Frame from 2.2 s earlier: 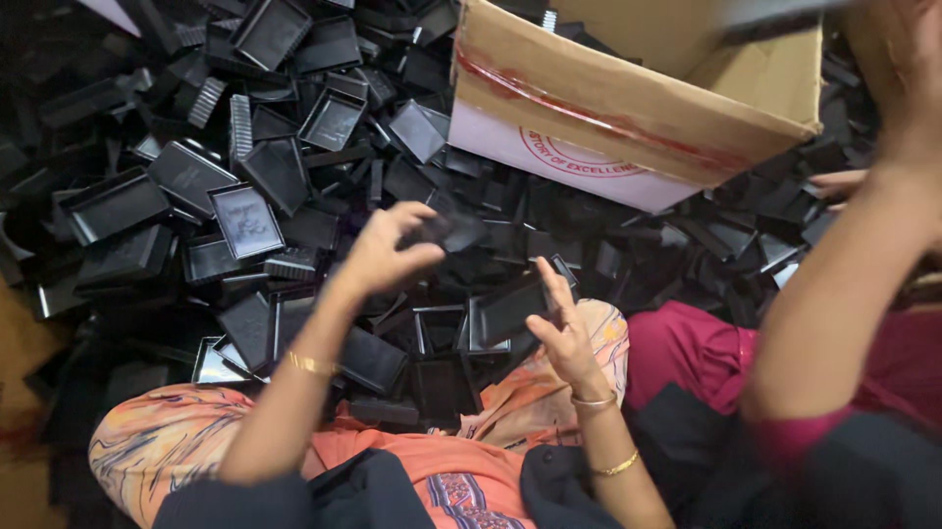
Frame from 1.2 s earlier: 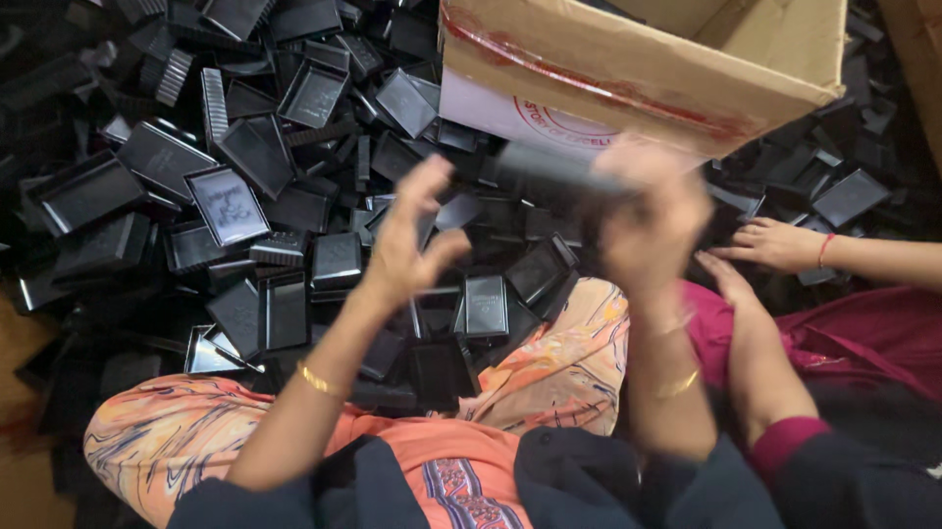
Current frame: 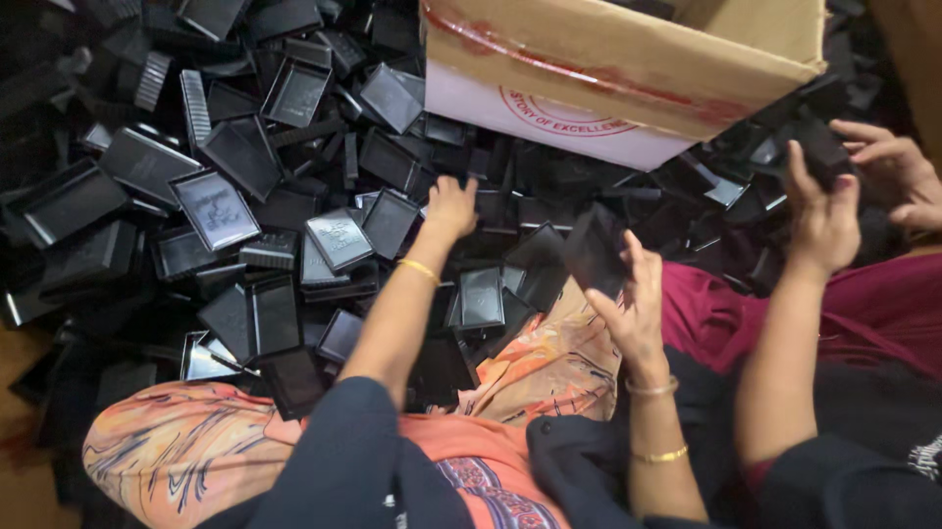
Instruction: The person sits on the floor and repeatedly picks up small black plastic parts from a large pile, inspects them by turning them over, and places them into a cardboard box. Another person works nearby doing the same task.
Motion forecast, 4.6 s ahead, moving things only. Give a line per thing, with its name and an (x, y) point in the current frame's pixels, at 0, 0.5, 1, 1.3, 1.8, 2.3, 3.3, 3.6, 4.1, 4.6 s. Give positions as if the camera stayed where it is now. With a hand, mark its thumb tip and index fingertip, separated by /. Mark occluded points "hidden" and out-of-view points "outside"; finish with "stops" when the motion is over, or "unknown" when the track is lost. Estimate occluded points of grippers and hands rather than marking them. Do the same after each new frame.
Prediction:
black plastic case half: (596, 253) (539, 283) (543, 268) (524, 253) hidden hidden hidden hidden hidden hidden
black plastic case half: (453, 191) (494, 206) (534, 258) (520, 250) hidden hidden hidden hidden hidden hidden
black plastic case half: hidden hidden hidden hidden (491, 244) (466, 231) (513, 287) (512, 268) (522, 273) (593, 129)
black plastic case half: hidden hidden hidden hidden hidden (555, 297) (537, 279) (534, 262) (532, 271) (599, 134)
left hand: (475, 209)/(474, 172) (497, 237)/(471, 190) (514, 313)/(504, 259) (489, 267)/(481, 232) (486, 249)/(495, 230) (462, 253)/(482, 217) (521, 339)/(519, 292) (516, 305)/(512, 252) (519, 331)/(518, 262) (462, 243)/(450, 205)
right hand: (584, 295)/(627, 234) (537, 309)/(572, 240) (559, 283)/(572, 226) (554, 257)/(556, 232) (563, 266)/(544, 251) (569, 324)/(562, 293) (540, 269)/(545, 224) (529, 300)/(549, 225) (536, 302)/(564, 220) (614, 184)/(619, 153)

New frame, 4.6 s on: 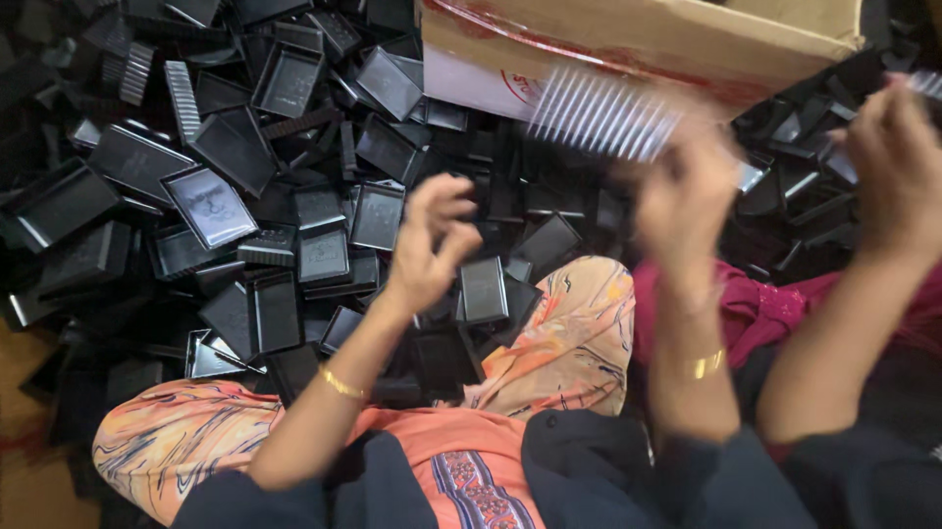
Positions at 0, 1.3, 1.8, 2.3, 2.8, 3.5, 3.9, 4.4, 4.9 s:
black plastic case half: hidden (504, 275) (504, 286) (517, 261) hidden hidden hidden hidden hidden
black plastic case half: hidden (543, 254) (534, 278) (523, 264) hidden hidden hidden hidden hidden
black plastic case half: hidden hidden hidden hidden (486, 284) (433, 246) (458, 256) (502, 275) (487, 261)
black plastic case half: hidden hidden hidden hidden (500, 249) (498, 240) (527, 216) (527, 264) (494, 264)
left hand: (465, 237)/(453, 197) (515, 294)/(505, 254) (520, 326)/(515, 272) (481, 284)/(483, 247) (511, 301)/(479, 268) (442, 272)/(415, 229) (461, 290)/(442, 240) (506, 329)/(505, 272) (471, 284)/(457, 247)
right hand: (626, 173)/(631, 141) (527, 302)/(541, 235) (526, 322)/(569, 228) (555, 266)/(550, 234) (531, 260)/(515, 239) (518, 262)/(491, 212) (517, 241)/(547, 181) (516, 323)/(510, 251) (515, 282)/(520, 239)

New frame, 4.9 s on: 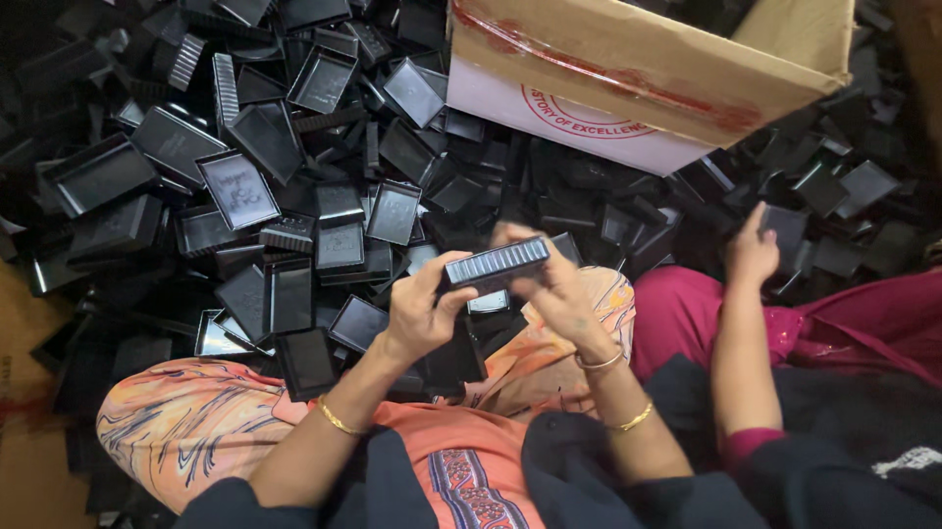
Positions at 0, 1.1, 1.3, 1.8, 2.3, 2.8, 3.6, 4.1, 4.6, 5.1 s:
black plastic case half: hidden (457, 242) (476, 295) (494, 275) (519, 266) (703, 10) hidden hidden hidden hidden
black plastic case half: hidden (524, 252) (499, 300) (517, 265) (526, 270) (709, 16) hidden hidden hidden hidden
black plastic case half: hidden hidden hidden hidden hidden hidden (485, 207) (533, 247) (549, 257) (487, 271)
black plastic case half: hidden hidden hidden hidden hidden hidden hidden hidden (269, 93) (467, 266)
left hand: (478, 283)/(467, 247) (451, 257)/(462, 234) (482, 276)/(498, 252) (498, 307)/(494, 256) (504, 320)/(505, 259) (429, 219)/(415, 184) (404, 226)/(399, 216) (394, 177)/(382, 174) (309, 117)/(306, 101) (473, 248)/(479, 220)
right hand: (519, 285)/(527, 245) (539, 283)/(527, 228) (511, 325)/(511, 247) (510, 309)/(521, 238) (543, 277)/(555, 223) (660, 91)/(715, 53) (485, 225)/(500, 196) (541, 254)/(561, 214) (554, 267)/(574, 224) (509, 272)/(495, 225)

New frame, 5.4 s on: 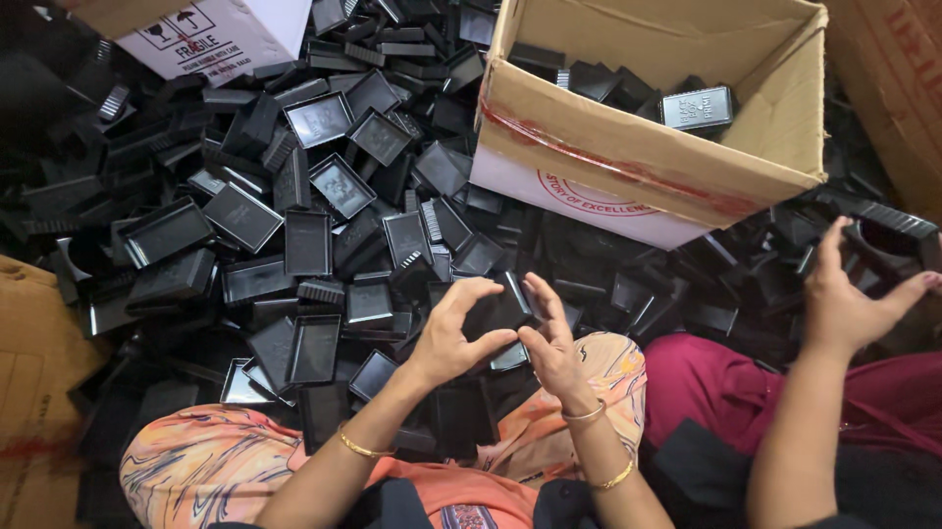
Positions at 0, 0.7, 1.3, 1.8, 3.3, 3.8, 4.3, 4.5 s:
black plastic case half: (514, 300) (519, 308) (722, 53) hidden hidden hidden hidden hidden
black plastic case half: (490, 309) (512, 303) (717, 50) hidden hidden hidden hidden hidden
black plastic case half: hidden hidden hidden (459, 225) (495, 328) (504, 322) (688, 85) hidden
black plastic case half: hidden hidden hidden (571, 262) (524, 323) (511, 328) (696, 92) hidden
left hand: (510, 338)/(497, 289) (503, 353)/(501, 298) (419, 238)/(413, 218) (472, 237)/(481, 227) (493, 372)/(498, 320) (492, 377)/(491, 317) (392, 215)/(389, 202) (344, 223)/(341, 203)
right hand: (520, 331)/(530, 278) (541, 312)/(548, 266) (645, 136)/(709, 104) (542, 275)/(564, 239) (527, 363)/(557, 278) (545, 335)/(570, 276) (636, 159)/(698, 127) (454, 257)/(464, 221)

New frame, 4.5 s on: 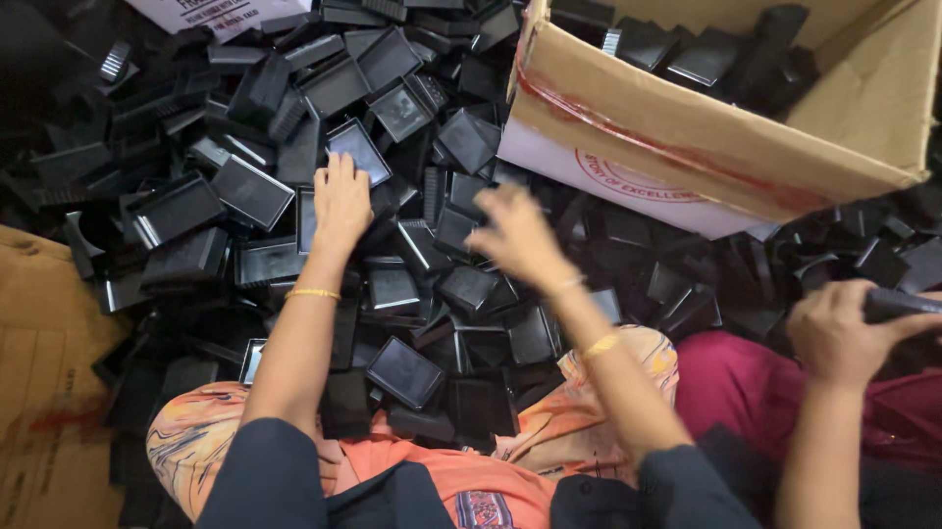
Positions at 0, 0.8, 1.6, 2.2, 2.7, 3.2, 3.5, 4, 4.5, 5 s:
black plastic case half: hidden (578, 290) (553, 303) (776, 92) hidden hidden hidden hidden hidden hidden
black plastic case half: hidden (424, 144) (526, 304) (768, 85) hidden hidden hidden hidden hidden hidden
black plastic case half: hidden hidden hidden hidden (491, 219) (549, 273) (568, 283) (691, 125) hidden hidden
black plastic case half: hidden hidden hidden hidden (600, 294) (575, 261) (589, 277) (697, 131) hidden hidden
black plastic case half: hidden hidden hidden hidden hidden hidden hidden hidden (459, 244) (441, 256)
left hand: (363, 194)/(360, 173) (443, 162)/(440, 155) (521, 355)/(537, 305) (474, 220)/(471, 190) (511, 246)/(499, 203) (549, 306)/(538, 256) (566, 341)/(580, 263) (496, 230)/(491, 191) (470, 271)/(470, 238) (415, 256)/(398, 255)
right hand: (479, 237)/(490, 198) (567, 326)/(583, 306) (547, 346)/(567, 268) (708, 177)/(744, 160) (583, 334)/(577, 287) (560, 308)/(597, 242) (576, 310)/(610, 240) (697, 193)/(738, 170) (514, 296)/(511, 288) (463, 329)/(482, 293)

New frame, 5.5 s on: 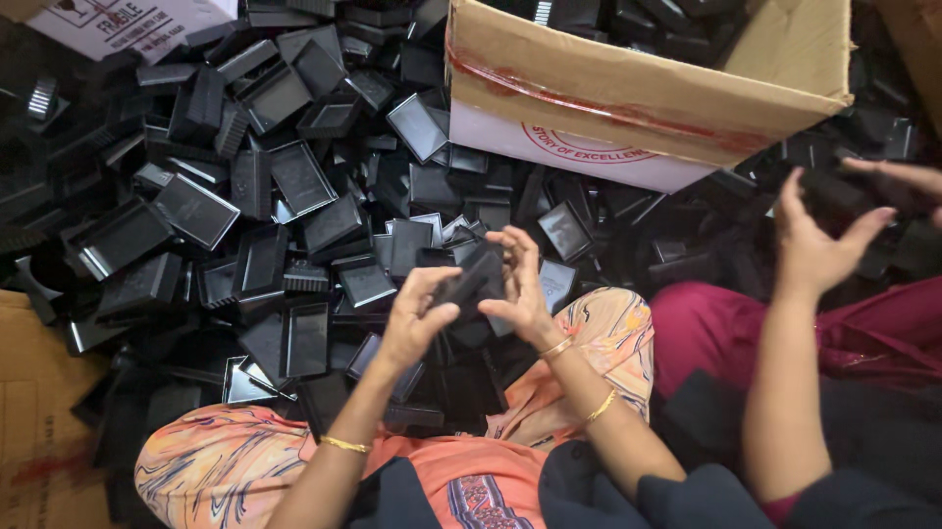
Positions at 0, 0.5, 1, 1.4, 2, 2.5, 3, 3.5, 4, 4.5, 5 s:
black plastic case half: (462, 287) (486, 274) (525, 298) (543, 295) (654, 148) hidden hidden hidden hidden hidden hidden
black plastic case half: (486, 273) (531, 297) (544, 288) (552, 299) (661, 153) hidden hidden hidden hidden hidden hidden
black plastic case half: hidden hidden hidden hidden hidden (451, 191) (450, 227) (491, 255) (504, 297) (528, 299) hidden
black plastic case half: hidden hidden hidden hidden hidden hidden (537, 239) (519, 270) (528, 285) (537, 301) hidden
left hand: (454, 310)/(452, 274) (483, 329)/(477, 279) (524, 352)/(522, 297) (544, 373)/(533, 284) (473, 275)/(451, 230) (472, 217)/(474, 180) (442, 241)/(441, 222) (506, 274)/(494, 234) (506, 339)/(514, 277) (517, 339)/(510, 279) (456, 228)/(451, 206)
right hand: (480, 309)/(497, 237) (567, 279)/(537, 220) (554, 322)/(573, 271) (581, 299)/(586, 259) (685, 136)/(692, 119) (533, 207)/(525, 184) (524, 258)/(531, 247) (491, 328)/(521, 242) (529, 331)/(594, 224) (558, 278)/(562, 233) (639, 117)/(689, 87)

